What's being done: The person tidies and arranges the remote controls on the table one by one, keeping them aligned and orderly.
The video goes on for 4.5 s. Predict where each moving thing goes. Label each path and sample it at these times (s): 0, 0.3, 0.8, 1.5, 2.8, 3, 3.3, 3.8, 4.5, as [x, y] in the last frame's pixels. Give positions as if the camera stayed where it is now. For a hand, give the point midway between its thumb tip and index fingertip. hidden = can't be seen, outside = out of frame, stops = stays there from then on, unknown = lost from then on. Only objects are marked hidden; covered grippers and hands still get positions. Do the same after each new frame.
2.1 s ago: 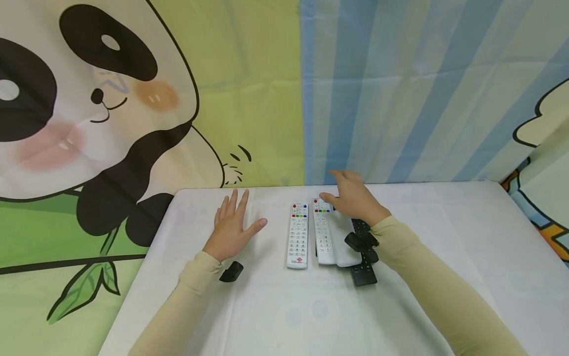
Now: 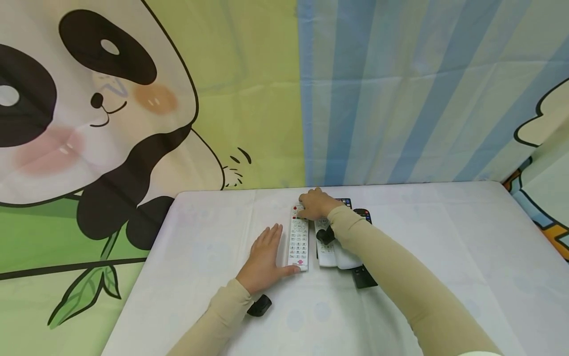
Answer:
white remote with red logo: [299, 237] [299, 238] [299, 238] [295, 235] [272, 231] [269, 231] [262, 231] [253, 233] [245, 233]
left hand: [288, 247] [288, 249] [290, 256] [287, 254] [263, 252] [258, 252] [251, 252] [240, 254] [232, 255]
right hand: [296, 207] [297, 210] [297, 211] [294, 206] [276, 199] [272, 200] [268, 200] [259, 202] [251, 203]

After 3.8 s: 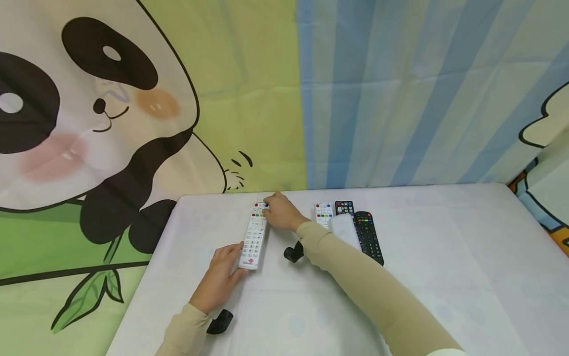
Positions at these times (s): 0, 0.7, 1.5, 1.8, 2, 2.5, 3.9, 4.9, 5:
left hand: [242, 258] [234, 258] [231, 259] [231, 259] [231, 260] [231, 255] [274, 245] [307, 246] [309, 247]
right hand: [261, 205] [252, 206] [251, 211] [249, 211] [249, 209] [253, 201] [291, 185] [313, 193] [314, 195]

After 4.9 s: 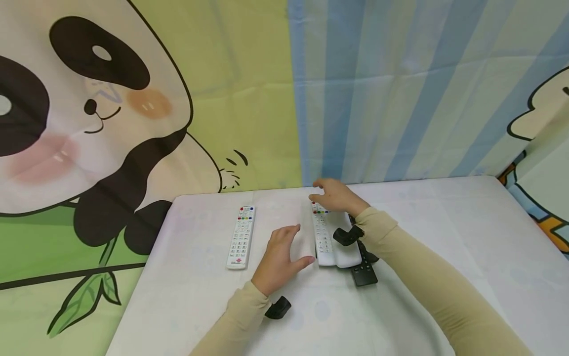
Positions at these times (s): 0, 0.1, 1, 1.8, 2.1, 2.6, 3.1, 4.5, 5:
white remote with colored buttons: [322, 233] [322, 233] [321, 233] [321, 233] [318, 232] [313, 230] [308, 230] [284, 234] [275, 236]
left hand: [305, 243] [306, 244] [316, 249] [316, 250] [313, 250] [307, 249] [301, 251] [275, 257] [267, 259]
right hand: [309, 191] [310, 192] [313, 201] [314, 203] [312, 200] [308, 198] [303, 198] [280, 203] [273, 205]

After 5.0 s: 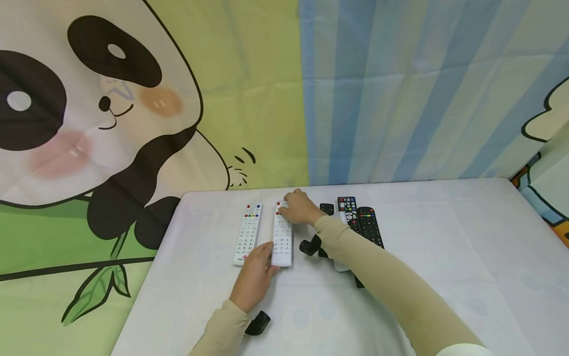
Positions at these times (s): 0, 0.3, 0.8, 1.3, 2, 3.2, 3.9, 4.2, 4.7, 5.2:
white remote with pink face: [340, 264] [340, 264] [340, 264] [340, 264] [340, 264] [340, 264] [340, 264] [340, 264] [339, 242] [338, 240]
left hand: [273, 256] [269, 257] [266, 257] [264, 257] [260, 255] [296, 248] [329, 251] [337, 255] stops
right hand: [280, 204] [276, 204] [274, 206] [273, 207] [273, 204] [302, 199] [325, 203] [327, 208] [330, 210] [330, 214]

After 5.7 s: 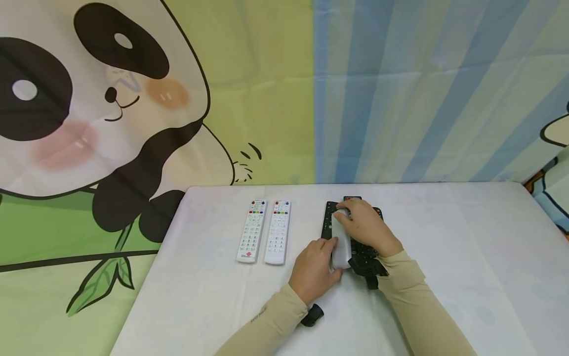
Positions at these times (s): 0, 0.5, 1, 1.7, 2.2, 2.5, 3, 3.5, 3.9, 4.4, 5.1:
white remote with pink face: [340, 239] [338, 236] [337, 232] [327, 230] [320, 231] [315, 229] [309, 230] [304, 230] stops
left hand: [337, 256] [335, 251] [336, 248] [323, 246] [314, 245] [308, 244] [302, 245] [297, 244] [294, 245] stops
right hand: [334, 211] [334, 205] [333, 200] [327, 200] [319, 199] [312, 198] [303, 201] [296, 202] [294, 204] [294, 205] [292, 208]

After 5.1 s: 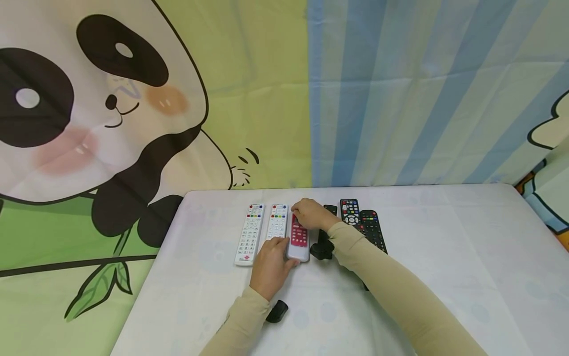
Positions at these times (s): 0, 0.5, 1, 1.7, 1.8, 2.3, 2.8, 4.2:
left hand: [291, 251] [292, 251] [293, 250] [291, 249] [291, 249] [295, 246] [305, 245] [320, 249]
right hand: [289, 211] [290, 211] [291, 211] [294, 211] [294, 210] [305, 201] [314, 198] [320, 207]

